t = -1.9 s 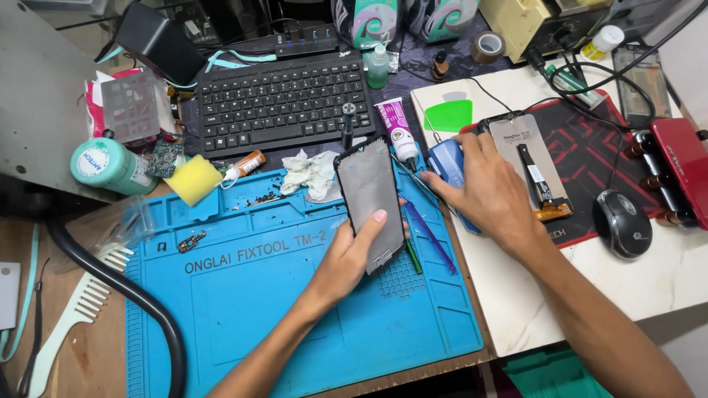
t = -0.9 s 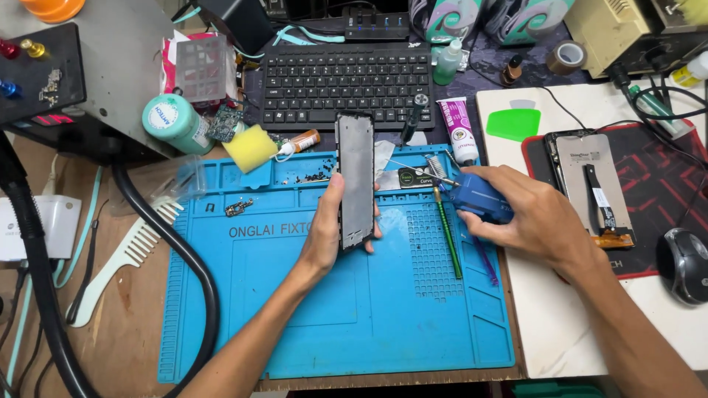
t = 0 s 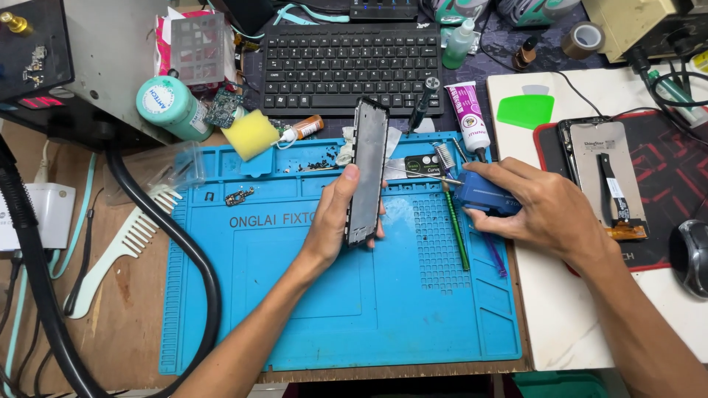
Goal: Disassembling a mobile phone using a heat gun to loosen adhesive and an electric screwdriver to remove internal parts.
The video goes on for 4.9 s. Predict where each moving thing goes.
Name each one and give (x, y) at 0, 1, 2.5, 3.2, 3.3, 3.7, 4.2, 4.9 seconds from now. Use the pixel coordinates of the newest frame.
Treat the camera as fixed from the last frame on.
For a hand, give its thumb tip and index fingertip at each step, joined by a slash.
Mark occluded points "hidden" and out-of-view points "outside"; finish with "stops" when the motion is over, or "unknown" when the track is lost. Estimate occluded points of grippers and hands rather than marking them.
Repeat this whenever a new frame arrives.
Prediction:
left hand: (353, 170)/(388, 187) (349, 167)/(388, 187) (354, 169)/(385, 189) (355, 172)/(385, 189) (355, 171)/(385, 189) (354, 171)/(384, 190) (355, 168)/(386, 191) (337, 158)/(382, 183)

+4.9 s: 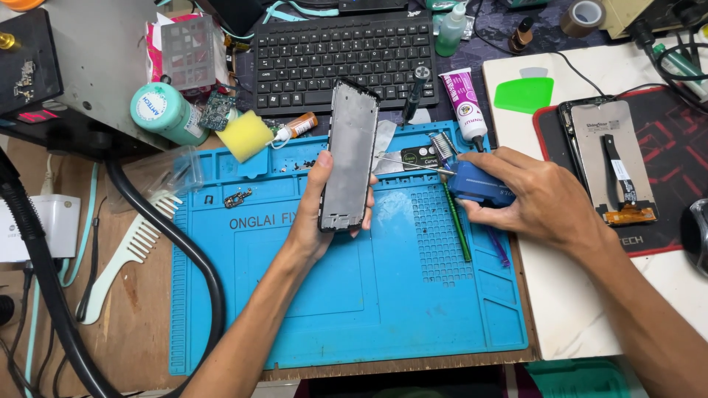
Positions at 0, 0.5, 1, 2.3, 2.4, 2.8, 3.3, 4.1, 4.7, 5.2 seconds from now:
left hand: (326, 155)/(376, 177) (345, 167)/(378, 187) (346, 169)/(379, 188) (335, 159)/(377, 183) (335, 160)/(375, 178) (332, 158)/(375, 173) (329, 157)/(374, 166) (335, 158)/(379, 176) (340, 162)/(379, 182) (343, 166)/(380, 185)

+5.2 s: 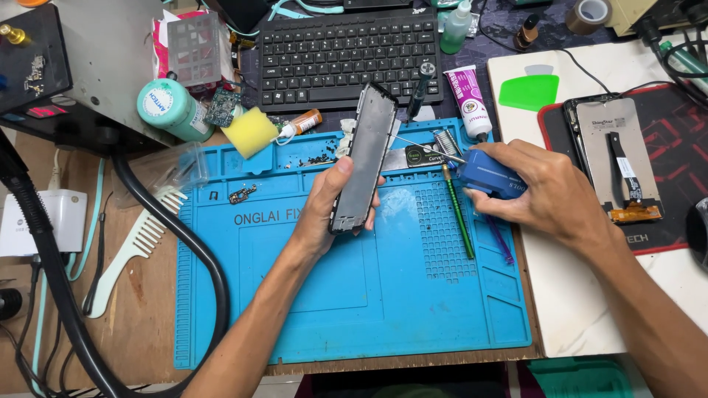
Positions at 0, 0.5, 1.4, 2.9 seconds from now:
black phone frame with gray inner plate: (365, 158) (369, 160) (379, 180) (380, 189)
left hand: (348, 162)/(383, 182) (361, 172)/(380, 183) (376, 186)/(375, 214) (382, 169)/(378, 176)

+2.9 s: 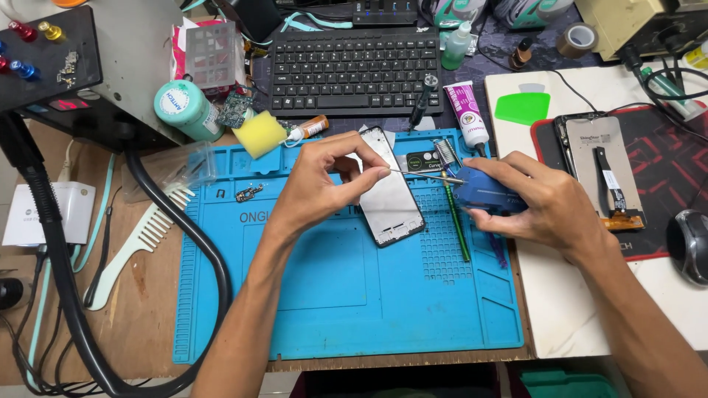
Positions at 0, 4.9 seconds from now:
black phone frame with gray inner plate: (385, 188) (355, 129)
left hand: (388, 169)/(384, 176) (345, 115)/(346, 105)

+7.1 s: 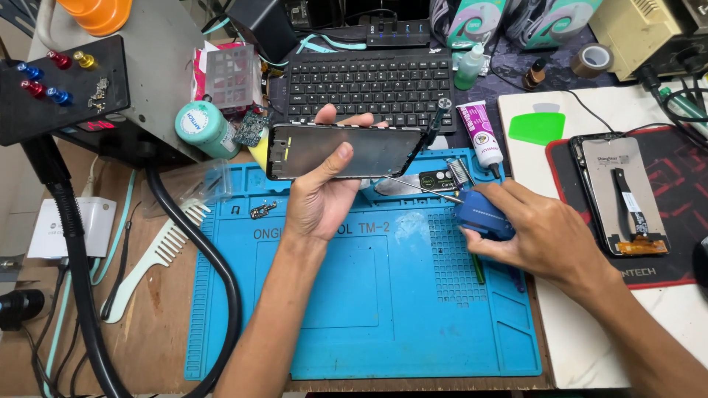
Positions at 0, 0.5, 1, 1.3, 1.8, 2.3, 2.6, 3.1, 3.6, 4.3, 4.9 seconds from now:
left hand: (349, 149)/(334, 107) (350, 153)/(337, 111) (352, 154)/(340, 114) (348, 153)/(333, 114) (350, 153)/(337, 114) (349, 152)/(332, 116) (345, 152)/(328, 115) (341, 148)/(321, 112) (345, 152)/(328, 116) (351, 153)/(336, 118) (352, 154)/(338, 119)

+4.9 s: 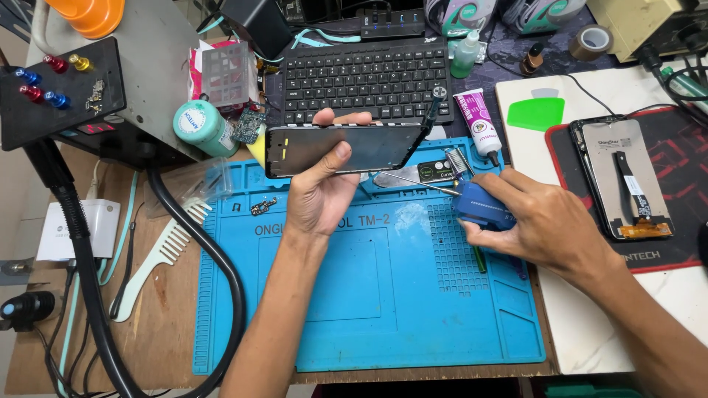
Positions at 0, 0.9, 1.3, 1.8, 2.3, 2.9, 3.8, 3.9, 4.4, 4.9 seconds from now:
black phone frame with gray inner plate: (343, 149) (341, 147) (335, 145) (332, 142) (321, 138) stops
blue electric rotary tool with metal shaft: (485, 207) (480, 209) (482, 206) (487, 203) (485, 202) (475, 206) (470, 210) (469, 210) (458, 218) (470, 211)
left hand: (346, 147)/(331, 113) (343, 145)/(324, 110) (336, 142)/(317, 106) (332, 137)/(315, 98) (324, 132)/(303, 95) (325, 133)/(303, 98) (321, 132)/(296, 99) (322, 134)/(297, 100) (322, 132)/(293, 99) (323, 137)/(296, 105)
right hand: (465, 229)/(474, 183) (461, 229)/(470, 187) (462, 228)/(470, 183) (466, 225)/(478, 180) (464, 224)/(479, 180) (454, 227)/(471, 187) (450, 227)/(466, 187) (448, 228)/(464, 186) (438, 241)/(453, 194) (447, 235)/(462, 186)

